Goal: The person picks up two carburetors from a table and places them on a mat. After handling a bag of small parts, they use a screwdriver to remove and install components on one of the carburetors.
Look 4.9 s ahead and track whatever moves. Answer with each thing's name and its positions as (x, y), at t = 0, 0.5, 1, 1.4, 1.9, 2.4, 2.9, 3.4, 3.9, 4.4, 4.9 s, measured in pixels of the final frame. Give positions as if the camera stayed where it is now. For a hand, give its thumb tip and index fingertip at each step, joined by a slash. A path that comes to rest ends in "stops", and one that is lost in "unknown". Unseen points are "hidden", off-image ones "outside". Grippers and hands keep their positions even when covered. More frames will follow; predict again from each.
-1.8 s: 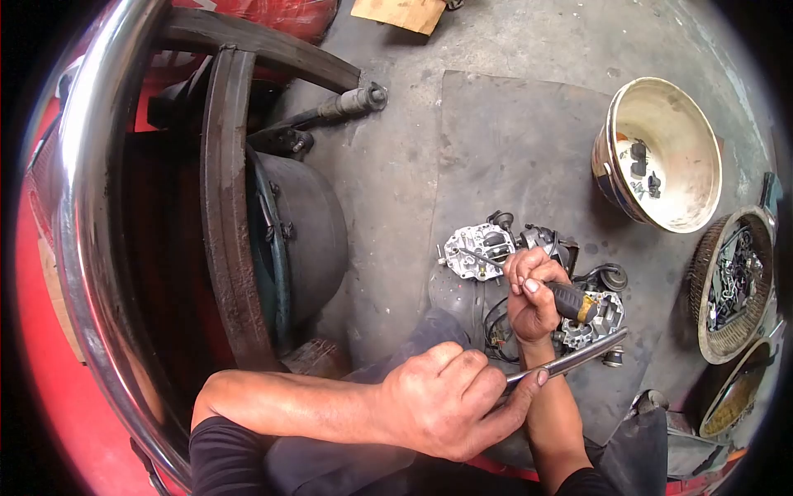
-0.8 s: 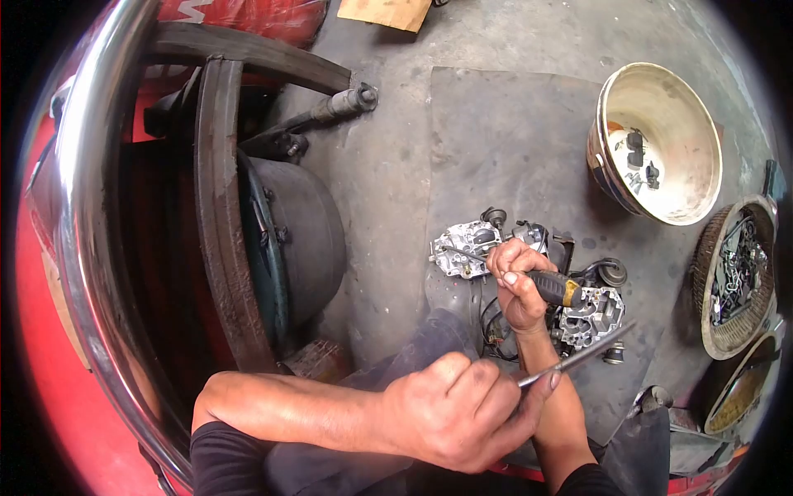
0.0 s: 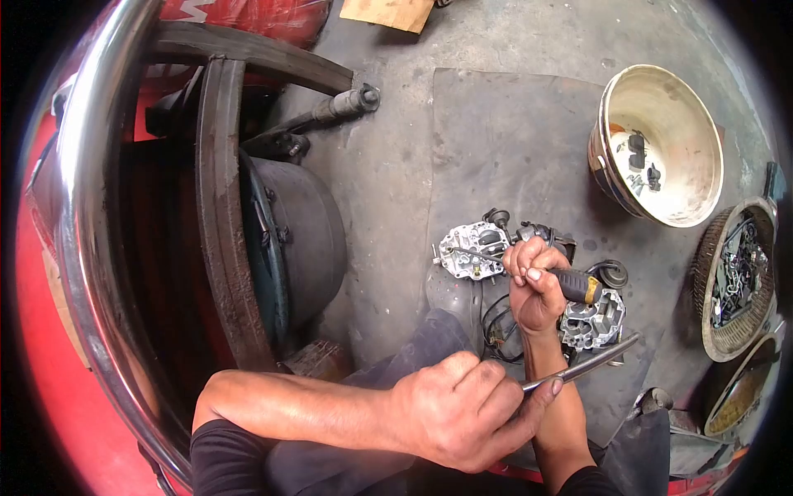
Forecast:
black and yellow screwdriver: (533, 272) (527, 270) (513, 272) (521, 276) (532, 270) (523, 271) (520, 262) (517, 269) (521, 267) (517, 261) (521, 267)
flat steel bar tool: (580, 366) (569, 334) (581, 346) (565, 333) (584, 362) (579, 351) (570, 319) (598, 355) (589, 343) (574, 299) (593, 355)
left hand: (518, 392)/(530, 392) (516, 369)/(530, 363) (528, 383)/(532, 381) (524, 370)/(525, 367) (529, 393)/(537, 388) (527, 383)/(535, 382) (537, 363)/(557, 346) (552, 388)/(565, 378) (540, 383)/(555, 366) (539, 349)/(555, 328) (539, 381)/(548, 369)
right hand: (532, 273)/(535, 281) (523, 270)/(526, 278) (508, 272)/(513, 280) (507, 277)/(515, 284) (536, 274)/(538, 282) (521, 275)/(526, 282) (518, 267)/(525, 273) (516, 272)/(523, 277) (520, 272)/(525, 279) (513, 267)/(520, 272) (524, 269)/(530, 274)

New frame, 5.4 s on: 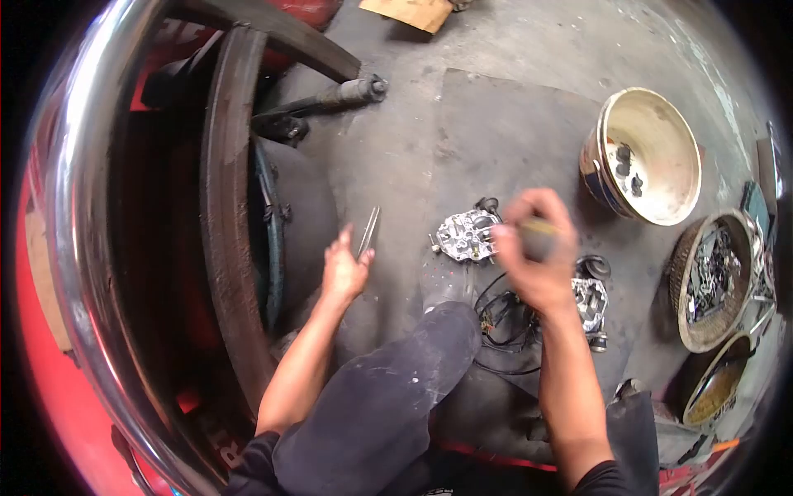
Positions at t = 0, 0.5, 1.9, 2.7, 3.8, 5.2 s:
black and yellow screwdriver: (530, 236) (365, 220) (415, 271) (435, 276) (442, 299) (443, 281)
flat steel bar tool: (368, 233) hidden (355, 243) stops
silver carburetor: (471, 234) (471, 234) (486, 251) stops
left hand: (363, 250)/(348, 227) (342, 259)/(338, 238) (370, 305)/(386, 282) (384, 304)/(410, 279) (412, 289)/(386, 270) (413, 266)/(395, 256)
right hand: (504, 231)/(516, 226) (477, 266)/(491, 275) (493, 259)/(505, 247) (489, 260)/(498, 248) (489, 257)/(503, 242) (488, 254)/(505, 241)

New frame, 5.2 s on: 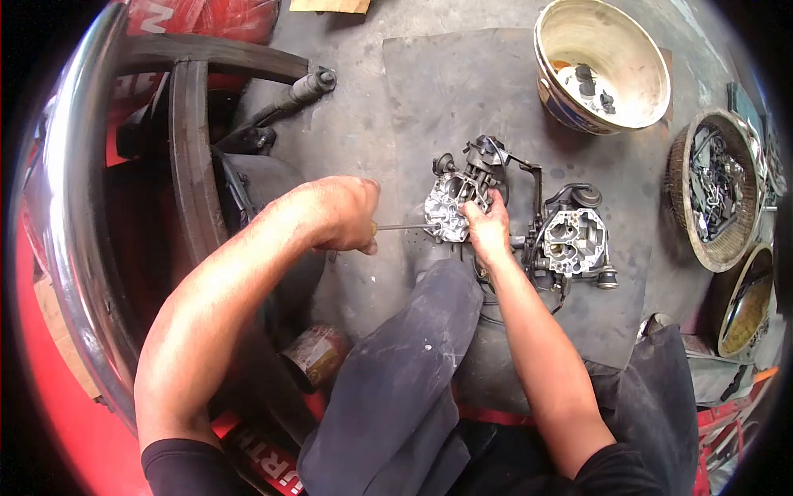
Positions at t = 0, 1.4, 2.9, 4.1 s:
black and yellow screwdriver: (382, 228) (351, 221) (351, 221) hidden
silver carburetor: (461, 201) (460, 199) (459, 201) (280, 285)
small brass valve: (431, 227) (432, 223) (403, 225) (287, 338)
left hand: (369, 227)/(352, 223) (427, 233)/(431, 220) (391, 222)/(398, 222) (262, 343)/(258, 330)
right hand: (463, 205)/(482, 190) (463, 206)/(475, 188) (463, 206)/(476, 190) (288, 370)/(298, 282)

